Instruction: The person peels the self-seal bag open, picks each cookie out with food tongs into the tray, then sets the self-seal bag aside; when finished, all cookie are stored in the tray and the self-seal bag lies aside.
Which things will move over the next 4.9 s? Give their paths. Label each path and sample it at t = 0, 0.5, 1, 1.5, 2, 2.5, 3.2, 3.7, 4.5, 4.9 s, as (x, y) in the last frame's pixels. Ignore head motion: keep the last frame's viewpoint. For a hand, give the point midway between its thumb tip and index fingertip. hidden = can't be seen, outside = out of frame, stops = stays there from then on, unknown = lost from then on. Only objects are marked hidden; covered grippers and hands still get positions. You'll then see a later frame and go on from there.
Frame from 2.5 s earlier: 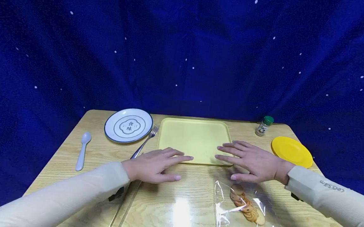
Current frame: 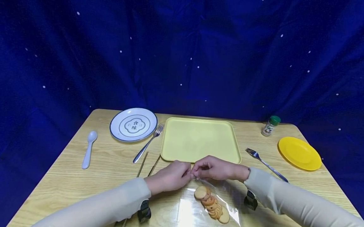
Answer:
left hand: (189, 173) (182, 172) (187, 184) (185, 188) (184, 189) (181, 195) (180, 202) (175, 205) (176, 208) (171, 205)
right hand: (194, 173) (198, 174) (196, 172) (202, 176) (201, 176) (209, 177) (208, 176) (223, 178) (230, 182) (230, 179)

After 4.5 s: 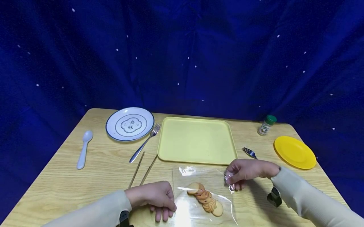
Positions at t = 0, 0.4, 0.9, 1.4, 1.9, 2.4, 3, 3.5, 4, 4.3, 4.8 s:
metal food tongs: (134, 185) (134, 185) (134, 185) (134, 185) (134, 185) (134, 185) (134, 185) (133, 192) (125, 179) (129, 164) (122, 187)
left hand: (173, 208) (168, 205) (180, 184) (181, 181) (182, 176) (182, 176) (166, 176) (138, 186) (136, 175) (138, 162) (127, 189)
right hand: (227, 181) (227, 179) (227, 178) (224, 174) (215, 161) (202, 178) (205, 174) (203, 176) (202, 175) (204, 174) (204, 172)

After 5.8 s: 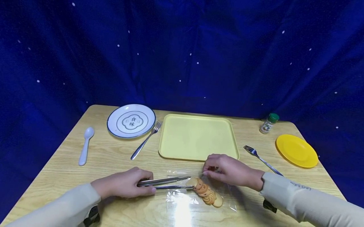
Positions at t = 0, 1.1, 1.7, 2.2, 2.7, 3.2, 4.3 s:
metal food tongs: (154, 184) (125, 172) (153, 136) (160, 132) (151, 134) (121, 165) (150, 181)
plain pale round cookie: (192, 183) (163, 167) (178, 126) stops
round chocolate chip cookie: (198, 185) (198, 185) (198, 185) (198, 185) (198, 185) (198, 185) (194, 176)
left hand: (153, 186) (124, 175) (156, 140) (161, 136) (153, 139) (123, 170) (154, 185)
right hand: (203, 171) (204, 171) (203, 171) (202, 171) (201, 171) (203, 169) (204, 164)

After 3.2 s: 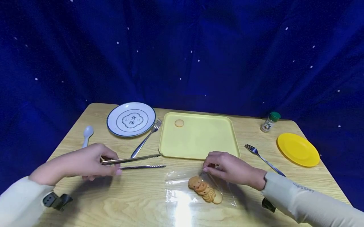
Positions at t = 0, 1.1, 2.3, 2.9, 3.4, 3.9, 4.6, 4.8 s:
metal food tongs: (121, 165) (150, 180) (121, 175) (158, 137) (176, 133) (177, 134) (140, 152) (123, 173)
round chocolate chip cookie: (195, 183) (195, 176) (164, 170) (186, 125) (198, 124) stops
left hand: (122, 170) (154, 184) (119, 178) (159, 142) (178, 137) (180, 139) (141, 157) (125, 175)

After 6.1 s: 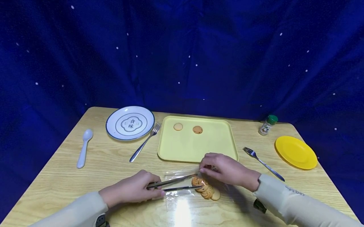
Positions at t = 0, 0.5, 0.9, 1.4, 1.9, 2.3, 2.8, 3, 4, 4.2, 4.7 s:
metal food tongs: (163, 187) (141, 183) (123, 175) (176, 141) (197, 137) (199, 137) (182, 133) (164, 141) (153, 181) (161, 181) (170, 183)
heart-shaped palmier cookie: (198, 182) (179, 175) (161, 162) (204, 132) (216, 130) stops
left hand: (162, 190) (141, 188) (124, 180) (176, 145) (195, 141) (197, 142) (182, 137) (166, 145) (154, 183) (161, 183) (166, 184)

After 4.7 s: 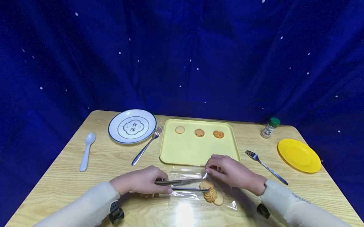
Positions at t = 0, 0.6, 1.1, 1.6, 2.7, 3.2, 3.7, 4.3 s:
metal food tongs: (172, 186) (168, 185) (133, 178) (144, 157) (138, 152) (127, 186) (156, 190) (174, 193)
round chocolate chip cookie: (206, 185) (203, 185) (171, 170) (175, 147) (180, 147) stops
left hand: (168, 187) (164, 187) (133, 181) (145, 161) (140, 158) (132, 188) (157, 193) (171, 194)

